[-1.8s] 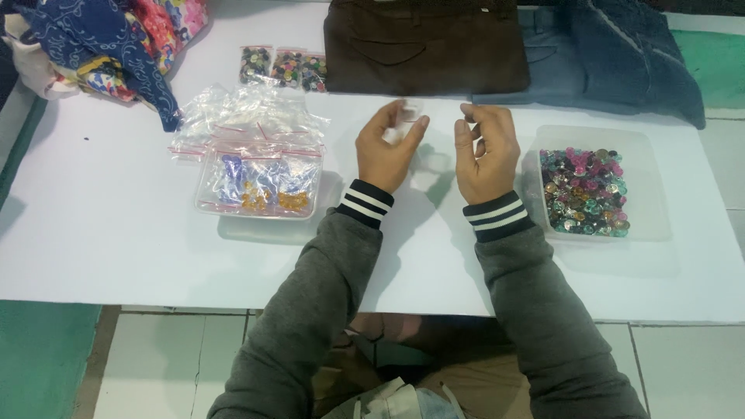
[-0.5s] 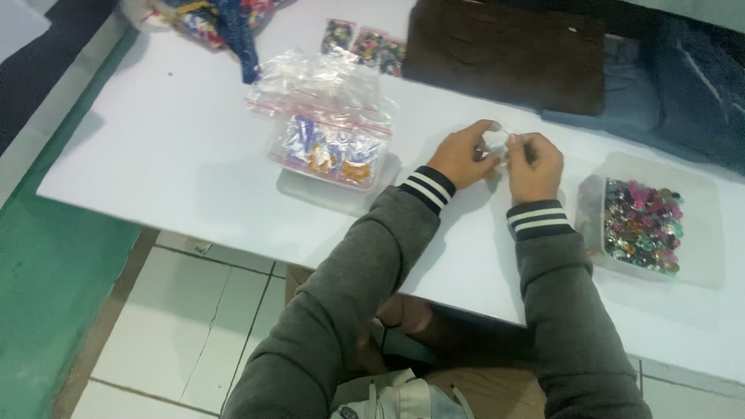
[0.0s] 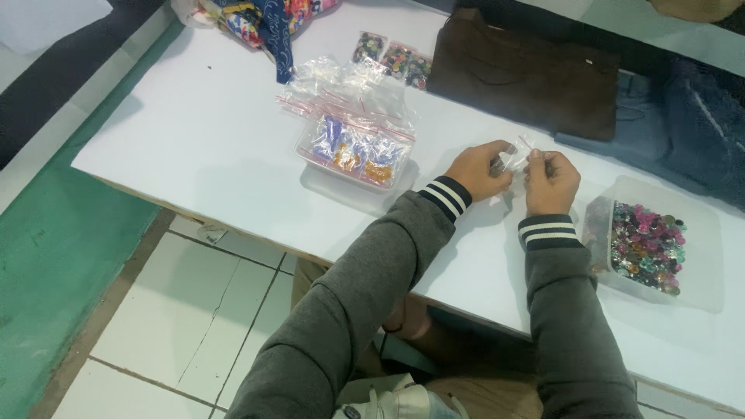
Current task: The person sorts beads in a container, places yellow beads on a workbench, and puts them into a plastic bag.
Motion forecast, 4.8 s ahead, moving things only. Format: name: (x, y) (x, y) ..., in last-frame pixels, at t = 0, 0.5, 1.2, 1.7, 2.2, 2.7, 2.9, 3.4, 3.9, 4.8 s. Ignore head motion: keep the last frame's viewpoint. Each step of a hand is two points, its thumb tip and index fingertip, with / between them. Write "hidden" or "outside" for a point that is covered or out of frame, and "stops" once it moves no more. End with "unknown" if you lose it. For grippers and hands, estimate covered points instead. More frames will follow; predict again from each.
small clear zip bag of yellow beads: (516, 159) (509, 161) (330, 137) (325, 139) (321, 142) stops
left hand: (512, 173)/(514, 149) (500, 182)/(503, 153) (314, 145)/(314, 137) (323, 182)/(316, 145) (331, 178)/(322, 145) (421, 211)/(435, 179) (474, 226)/(496, 197) (598, 273)/(625, 257) (615, 270)/(606, 264) (614, 242)/(614, 244)
right hand: (539, 151)/(531, 160) (529, 155)/(524, 163) (340, 118)/(343, 115) (308, 153)/(307, 130) (309, 157)/(310, 133) (434, 180)/(427, 164) (495, 194)/(491, 176) (651, 254)/(645, 242) (661, 291)/(652, 293) (654, 262)/(642, 250)

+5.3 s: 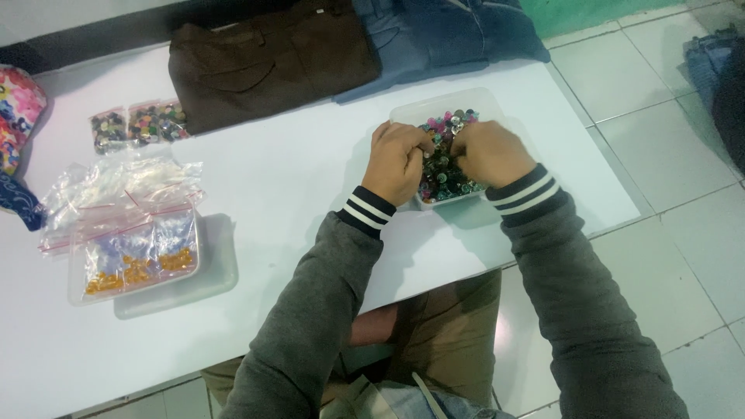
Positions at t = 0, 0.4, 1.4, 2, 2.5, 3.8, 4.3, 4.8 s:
small yellow beads: hidden hidden hidden hidden hidden hidden (430, 131) (377, 131)
left hand: (416, 142)/(435, 149) (415, 144)/(435, 132) (424, 134)/(430, 123) (424, 141)/(429, 131) (424, 141)/(432, 129) (425, 139)/(429, 133) (420, 137)/(426, 127) (376, 140)/(377, 129)
right hand: (458, 158)/(455, 154) (457, 146)/(448, 130) (434, 127)/(430, 128) (448, 136)/(440, 132) (450, 140)/(444, 136) (458, 141)/(446, 127) (438, 136)/(429, 125) (387, 134)/(380, 124)

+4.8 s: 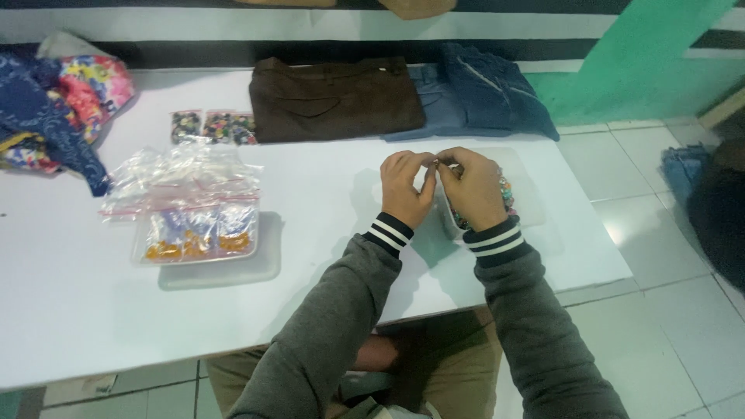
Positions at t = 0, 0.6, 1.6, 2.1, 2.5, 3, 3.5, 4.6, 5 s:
small yellow beads: (435, 162) (340, 183) (343, 182) stops
left hand: (432, 169)/(436, 160) (334, 189)/(335, 183) (329, 196)/(334, 177) (365, 206)/(379, 194) (384, 231)/(397, 231) (427, 206)/(449, 204) (464, 195)/(467, 191) (486, 182)/(487, 180) (477, 184)/(485, 176)
right hand: (442, 166)/(437, 157) (346, 182)/(340, 178) (348, 187)/(348, 167) (380, 208)/(375, 178) (405, 258)/(402, 242) (459, 262)/(454, 253) (495, 199)/(484, 188) (489, 186)/(488, 180) (480, 205)/(480, 196)

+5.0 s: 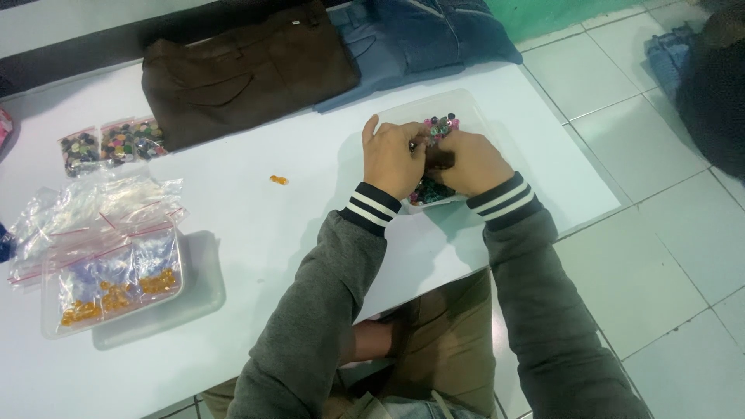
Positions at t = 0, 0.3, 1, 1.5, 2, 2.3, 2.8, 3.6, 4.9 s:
small yellow beads: hidden hidden hidden hidden hidden hidden hidden (415, 123) (277, 188)
left hand: (421, 145)/(429, 133) (415, 146)/(427, 136) (410, 126)/(424, 111) (410, 126)/(423, 109) (409, 123)/(423, 105) (410, 126)/(423, 109) (410, 125)/(424, 112) (405, 123)/(413, 109) (272, 197)/(262, 173)
right hand: (430, 168)/(429, 157) (450, 147)/(444, 141) (430, 155)/(415, 150) (415, 178)/(407, 174) (433, 160)/(426, 159) (412, 178)/(415, 172) (434, 147)/(431, 137) (423, 128)/(419, 123) (281, 197)/(279, 182)

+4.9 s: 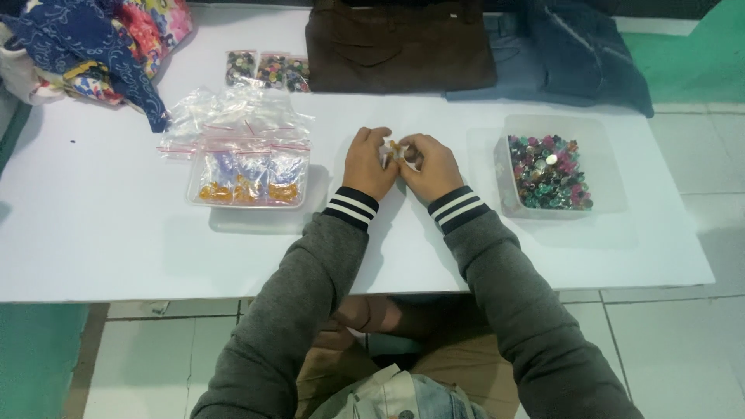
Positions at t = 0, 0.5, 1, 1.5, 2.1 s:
left hand: (389, 159)/(389, 135) (386, 164)/(392, 147) (386, 160)/(397, 144) (449, 178)/(474, 174) (527, 153)/(546, 143)
right hand: (399, 161)/(403, 147) (401, 162)/(399, 146) (407, 170)/(414, 141) (454, 217)/(450, 194) (568, 136)/(567, 196)

